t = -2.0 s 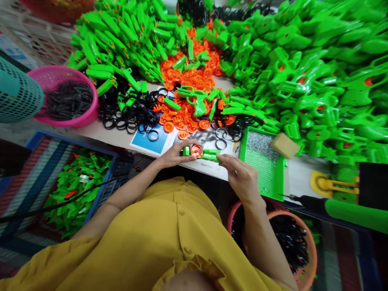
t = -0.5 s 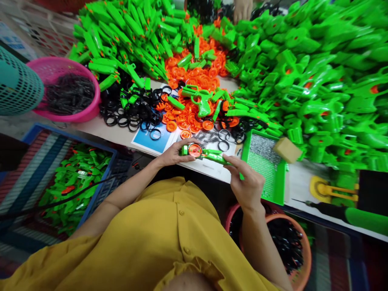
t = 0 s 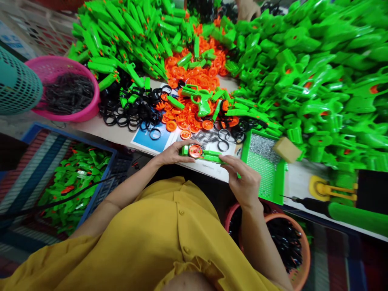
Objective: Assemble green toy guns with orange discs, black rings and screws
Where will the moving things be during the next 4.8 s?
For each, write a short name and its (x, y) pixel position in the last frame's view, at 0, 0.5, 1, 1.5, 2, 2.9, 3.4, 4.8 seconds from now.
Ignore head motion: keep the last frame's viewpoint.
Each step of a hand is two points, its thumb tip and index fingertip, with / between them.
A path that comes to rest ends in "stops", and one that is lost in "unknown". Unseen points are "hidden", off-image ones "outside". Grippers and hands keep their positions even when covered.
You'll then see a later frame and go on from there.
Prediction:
green toy gun with orange wheel: (202, 153) (202, 154) (203, 155) (203, 155) (201, 154) (158, 155) (144, 162) (158, 155)
black plastic ring: (155, 133) (155, 133) (155, 133) (155, 133) (155, 133) (155, 133) (157, 133) (163, 137)
green toy gun slide: (176, 103) (176, 103) (176, 103) (176, 103) (176, 103) (176, 103) (176, 103) (180, 133)
left hand: (195, 163)/(201, 147) (196, 164)/(202, 147) (197, 164)/(203, 148) (196, 164)/(203, 149) (196, 163)/(201, 147) (156, 161)/(157, 149) (137, 165)/(140, 156) (153, 158)/(156, 150)
right hand: (225, 163)/(217, 155) (230, 166)/(217, 158) (230, 164)/(218, 157) (229, 166)/(217, 158) (226, 165)/(215, 158) (185, 157)/(170, 153) (161, 137)/(161, 137) (177, 136)/(178, 134)

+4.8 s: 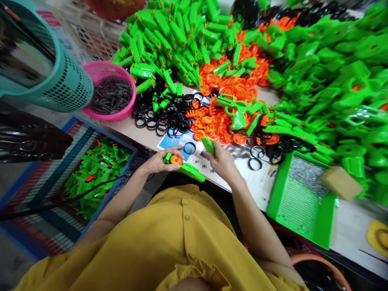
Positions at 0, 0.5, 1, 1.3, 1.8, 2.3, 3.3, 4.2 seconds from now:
green toy gun with orange wheel: (184, 167) (186, 174) (189, 171) (190, 170) (189, 172) (190, 174) (186, 175) (209, 182)
black plastic ring: (190, 148) (190, 148) (190, 148) (190, 148) (190, 148) (190, 148) (193, 154) (236, 165)
green toy gun slide: (208, 145) (206, 156) (201, 160) (198, 159) (198, 161) (197, 160) (197, 161) (247, 170)
left hand: (178, 168)/(182, 160) (179, 177)/(185, 167) (183, 171)/(189, 163) (185, 170)/(190, 161) (184, 172)/(190, 164) (186, 173)/(191, 165) (180, 172)/(186, 165) (201, 183)/(207, 170)
right hand: (205, 149)/(206, 147) (205, 157)/(205, 151) (199, 162)/(198, 155) (196, 160)/(195, 155) (197, 164)/(195, 157) (201, 164)/(197, 158) (200, 168)/(193, 157) (236, 162)/(233, 171)

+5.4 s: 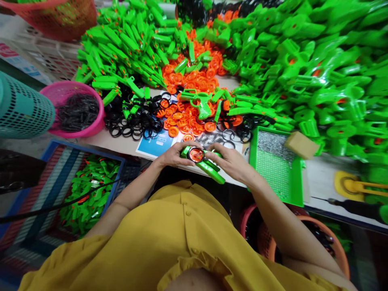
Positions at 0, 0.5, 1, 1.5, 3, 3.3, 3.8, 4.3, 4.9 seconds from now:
green toy gun with orange wheel: (204, 164) (201, 157) (199, 153) (196, 154) (196, 151) (197, 151) (194, 150) (198, 150) (168, 146)
black plastic ring: (196, 154) (197, 155) (194, 151) (191, 152) (191, 149) (193, 148) (193, 147) (196, 148) (155, 139)
green toy gun slide: (213, 156) (212, 157) (209, 154) (206, 155) (206, 149) (208, 149) (207, 146) (209, 146) (176, 135)
left hand: (195, 168)/(200, 150) (196, 168)/(199, 148) (192, 164)/(196, 143) (192, 161)/(196, 142) (193, 157)/(195, 141) (194, 158)/(196, 140) (197, 161)/(198, 139) (197, 155)/(201, 140) (150, 140)/(157, 135)
right hand: (204, 151)/(205, 154) (195, 161)/(197, 147) (193, 157)/(196, 144) (191, 157)/(193, 146) (193, 157)/(193, 136) (194, 153)/(189, 140) (196, 150)/(193, 145) (198, 151)/(197, 133) (195, 135)/(191, 134)

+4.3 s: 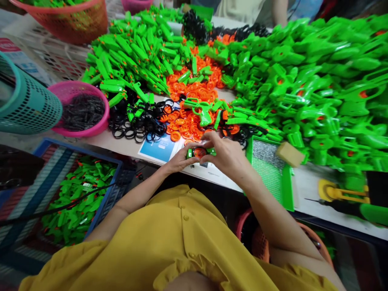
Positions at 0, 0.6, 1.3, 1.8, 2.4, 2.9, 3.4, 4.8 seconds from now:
green toy gun with orange wheel: (201, 154) (171, 149) (175, 157) (197, 162) (204, 162) (211, 162) (209, 161) (229, 182)
black plastic ring: (199, 152) (160, 141) (167, 153) (193, 159) hidden hidden hidden hidden
green toy gun slide: (211, 150) (180, 139) (185, 151) (209, 160) (218, 161) (226, 162) (220, 162) (241, 181)
orange plastic disc: hidden hidden hidden (199, 151) (205, 154) (211, 160) (206, 160) (219, 177)
left hand: (200, 159)/(202, 145) (156, 142)/(161, 138) (168, 155)/(170, 148) (196, 162)/(196, 152) (205, 160)/(205, 152) (208, 169)/(210, 153) (206, 171)/(209, 154) (221, 181)/(220, 171)
right hand: (200, 155)/(200, 138) (197, 140)/(193, 139) (190, 130)/(186, 122) (205, 151)/(196, 143) (210, 162)/(202, 153) (212, 165)/(207, 152) (207, 163)/(199, 156) (385, 217)/outside

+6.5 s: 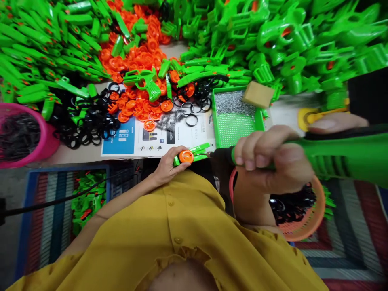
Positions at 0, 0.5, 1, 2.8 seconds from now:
green electric screwdriver: (330, 157) (303, 143) (302, 141) (374, 160)
right hand: (285, 138)/(269, 164) (233, 135)/(231, 128) (223, 139)/(241, 131) (292, 134)/(292, 148)

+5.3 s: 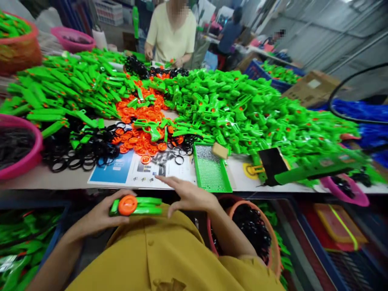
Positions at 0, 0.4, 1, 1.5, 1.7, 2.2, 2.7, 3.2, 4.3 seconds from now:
green toy gun body: (150, 128) (150, 128) (147, 125) (150, 126) (155, 139) (136, 170) (132, 174) (135, 169) (137, 168)
right hand: (165, 212)/(157, 174) (213, 139)/(213, 133) (150, 133)/(158, 124) (155, 132)/(158, 118) (162, 150)/(162, 137) (156, 167)/(152, 163) (147, 158)/(145, 157) (146, 136)/(143, 132) (146, 142)/(144, 137)

